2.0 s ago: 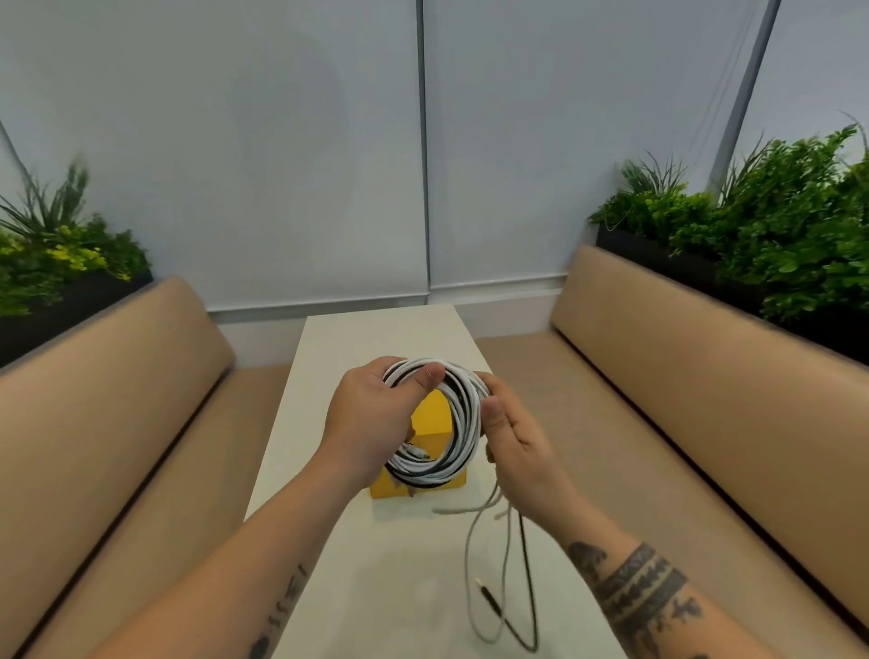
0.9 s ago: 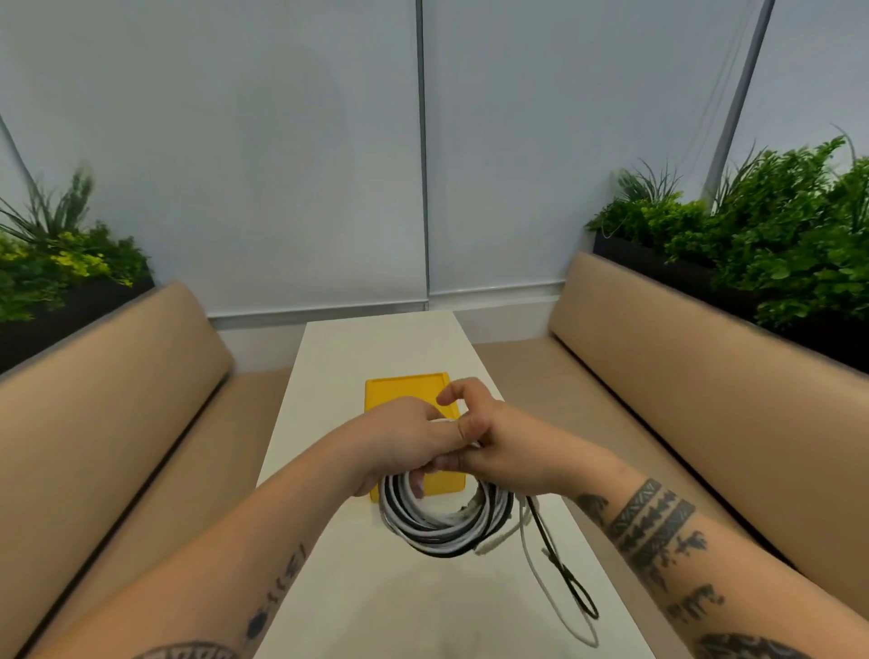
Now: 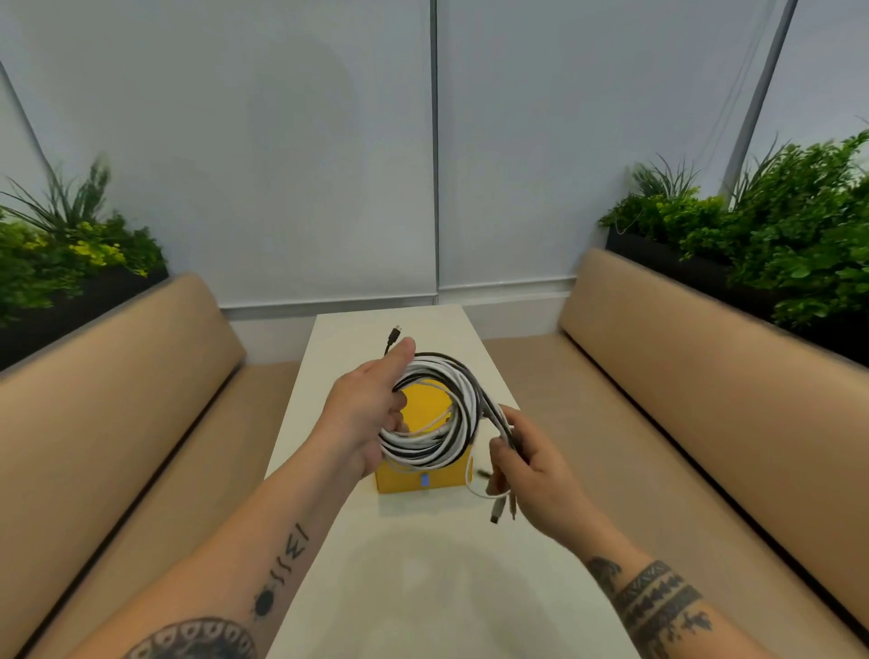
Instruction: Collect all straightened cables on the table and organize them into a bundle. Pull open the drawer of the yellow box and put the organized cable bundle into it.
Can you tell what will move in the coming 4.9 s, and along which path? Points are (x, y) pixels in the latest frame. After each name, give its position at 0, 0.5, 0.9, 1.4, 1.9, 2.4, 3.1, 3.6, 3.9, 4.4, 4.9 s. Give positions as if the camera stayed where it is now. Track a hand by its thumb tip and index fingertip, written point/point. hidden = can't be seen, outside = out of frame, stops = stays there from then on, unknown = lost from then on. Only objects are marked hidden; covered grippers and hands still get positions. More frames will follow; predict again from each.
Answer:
coiled black and white cable bundle: (429, 412) (446, 412) (470, 430) (453, 535) (440, 581) (430, 589) stops
left hand: (412, 339)/(408, 371) (404, 355)/(418, 377) (415, 400)/(441, 411) (459, 487)/(448, 504) (415, 533)/(422, 562) (402, 545)/(410, 589) (403, 570)/(404, 545) (408, 597)/(403, 555) (401, 573)/(403, 546) (399, 432)/(402, 420) (407, 422)/(393, 430)
right hand: (494, 445)/(478, 412) (507, 415)/(457, 403) (489, 408)/(481, 408) (467, 507)/(459, 513) (460, 539)/(448, 550) (454, 554)/(454, 544) (456, 557)/(453, 538) (462, 590)/(462, 570) (462, 580)/(470, 565) (432, 461)/(433, 464) (419, 447)/(415, 462)

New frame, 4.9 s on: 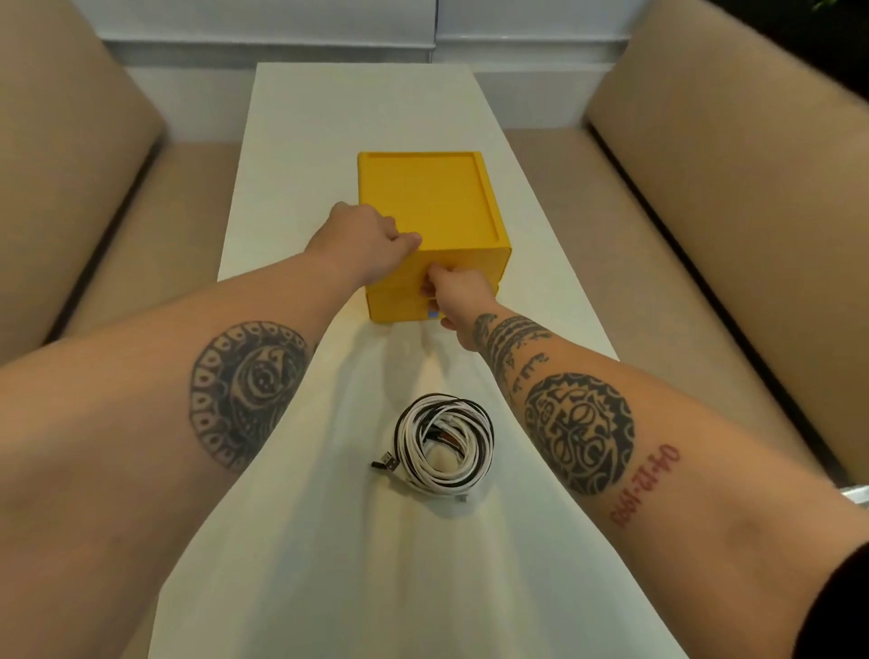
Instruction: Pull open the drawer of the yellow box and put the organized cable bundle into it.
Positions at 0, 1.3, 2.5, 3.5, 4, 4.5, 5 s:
coiled black and white cable bundle: (443, 446) (443, 446) (443, 446) (443, 446) (441, 446) (438, 457) (506, 448)
yellow drawer with blue knob: (437, 266) (437, 296) (452, 342) stops
left hand: (414, 234)/(390, 245) (429, 251)/(390, 255) (419, 249)/(398, 244) (397, 423)/(383, 431) (417, 431)/(420, 439) (412, 451)/(419, 436) (491, 447)/(479, 462)
right hand: (430, 271)/(426, 292) (446, 266)/(467, 283) (469, 346)/(450, 351) (494, 415)/(509, 408) (453, 402)/(457, 433) (439, 442)/(449, 440) (526, 427)/(506, 422)

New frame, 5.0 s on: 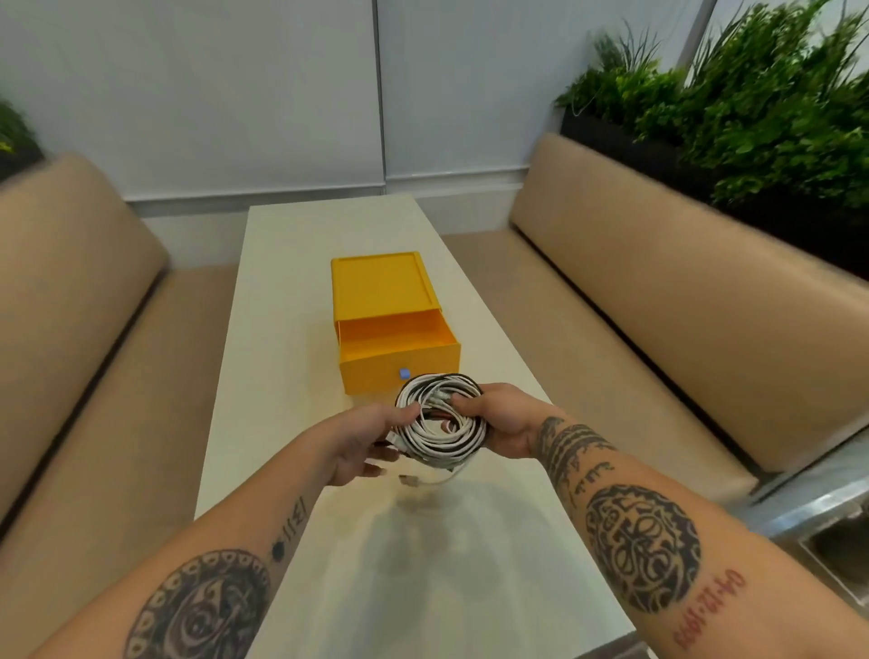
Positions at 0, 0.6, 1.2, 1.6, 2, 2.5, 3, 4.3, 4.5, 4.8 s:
coiled black and white cable bundle: (439, 420) (404, 278) (397, 298) (396, 327) (399, 338) (392, 338) (384, 335) (380, 313) stops
yellow drawer with blue knob: (398, 353) (398, 353) (398, 353) (398, 353) (398, 353) (398, 353) (398, 353) (392, 344) (389, 338) (387, 329)
left hand: (423, 411)/(420, 431) (316, 273)/(347, 298) (363, 260)/(398, 299) (378, 314)/(380, 333) unknown
right hand: (451, 405)/(440, 408) (420, 275)/(406, 273) (408, 296)/(402, 298) (413, 328)/(405, 328) (413, 334)/(407, 337) (408, 331)/(402, 336) (393, 321)/(412, 325) (399, 357)/(412, 300) (396, 349)/(411, 306) (394, 338)/(413, 311)

